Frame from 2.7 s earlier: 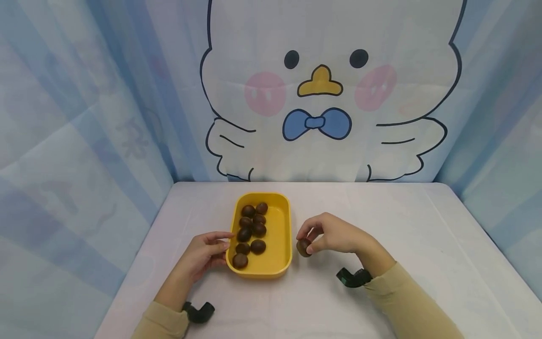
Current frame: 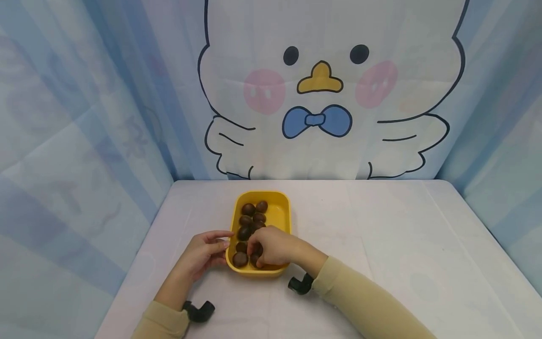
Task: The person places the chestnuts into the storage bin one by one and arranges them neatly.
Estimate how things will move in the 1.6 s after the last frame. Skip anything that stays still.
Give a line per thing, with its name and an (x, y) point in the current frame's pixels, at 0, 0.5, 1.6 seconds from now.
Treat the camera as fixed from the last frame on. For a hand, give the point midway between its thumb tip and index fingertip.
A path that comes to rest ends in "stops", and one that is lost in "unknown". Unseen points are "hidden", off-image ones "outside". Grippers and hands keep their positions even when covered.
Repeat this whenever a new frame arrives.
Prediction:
right hand: (255, 260) (257, 256) (260, 246)

